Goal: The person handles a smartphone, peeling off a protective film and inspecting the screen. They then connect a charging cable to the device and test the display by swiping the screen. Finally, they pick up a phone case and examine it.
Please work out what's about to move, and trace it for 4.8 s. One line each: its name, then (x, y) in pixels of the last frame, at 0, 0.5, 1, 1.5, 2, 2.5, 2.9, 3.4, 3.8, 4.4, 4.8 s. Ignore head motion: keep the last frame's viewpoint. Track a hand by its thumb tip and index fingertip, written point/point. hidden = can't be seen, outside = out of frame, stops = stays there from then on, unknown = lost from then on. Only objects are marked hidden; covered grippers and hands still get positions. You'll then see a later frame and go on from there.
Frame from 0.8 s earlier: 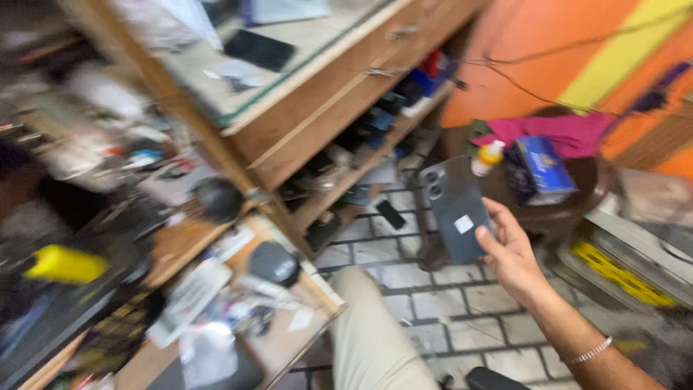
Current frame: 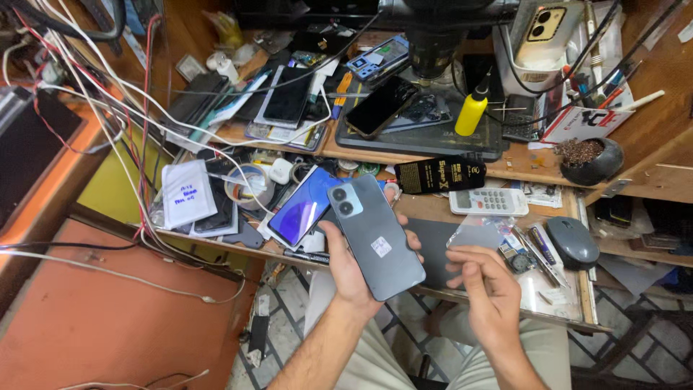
gray smartphone with white sticker: (376, 237) (341, 216) (329, 205) (333, 204) (333, 208) (343, 206) (359, 194) (347, 205) (348, 201) (338, 200) (340, 201)
left hand: (318, 219)/(389, 192) (293, 204)/(348, 177) (280, 193)/(341, 166) (278, 196)/(343, 164) (289, 196)/(338, 165) (341, 207)/(323, 175) (356, 210)/(321, 173) (327, 202)/(371, 183) (315, 197)/(365, 180) (300, 198)/(352, 178) (306, 196)/(353, 182)
right hand: (466, 263)/(450, 254) (373, 265)/(379, 241) (358, 258)/(374, 226) (365, 257)/(378, 228) (362, 258)/(369, 225) (368, 249)/(370, 229) (383, 239)/(399, 204) (371, 252)/(371, 241) (358, 259)/(359, 250) (367, 255)/(393, 224) (364, 261)/(379, 242)

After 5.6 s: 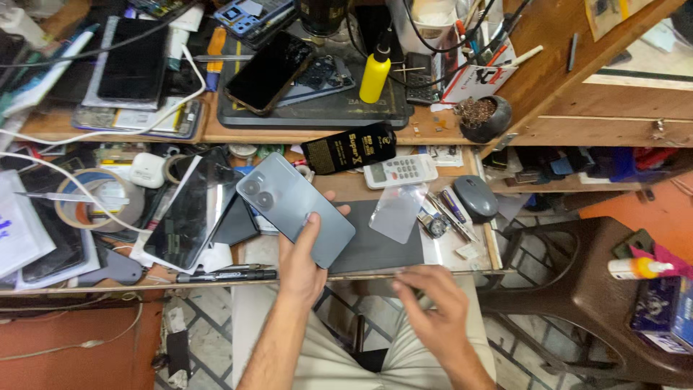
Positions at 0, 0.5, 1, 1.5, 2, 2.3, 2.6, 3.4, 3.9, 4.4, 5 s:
gray smartphone with white sticker: (296, 210) (311, 223) (325, 226) (320, 223) (323, 227) (321, 229) (323, 230) (327, 227) (336, 225) stops
left hand: (315, 216)/(316, 194) (327, 228)/(333, 212) (331, 231)/(335, 209) (318, 225)/(332, 214) (322, 231)/(333, 215) (317, 231)/(335, 223) (319, 233)/(337, 226) (334, 236)/(338, 219) (344, 229)/(351, 220) (348, 237)/(351, 223) (340, 233)/(344, 223)
right hand: (397, 286)/(400, 277) (392, 290)/(398, 280) (465, 175)/(464, 169) (450, 167)/(453, 163) (461, 165)/(443, 158) (459, 169)/(442, 162) (454, 170)/(444, 162) (456, 158)/(459, 153) (388, 231)/(389, 210) (372, 223)/(373, 215) (371, 227)/(372, 221)

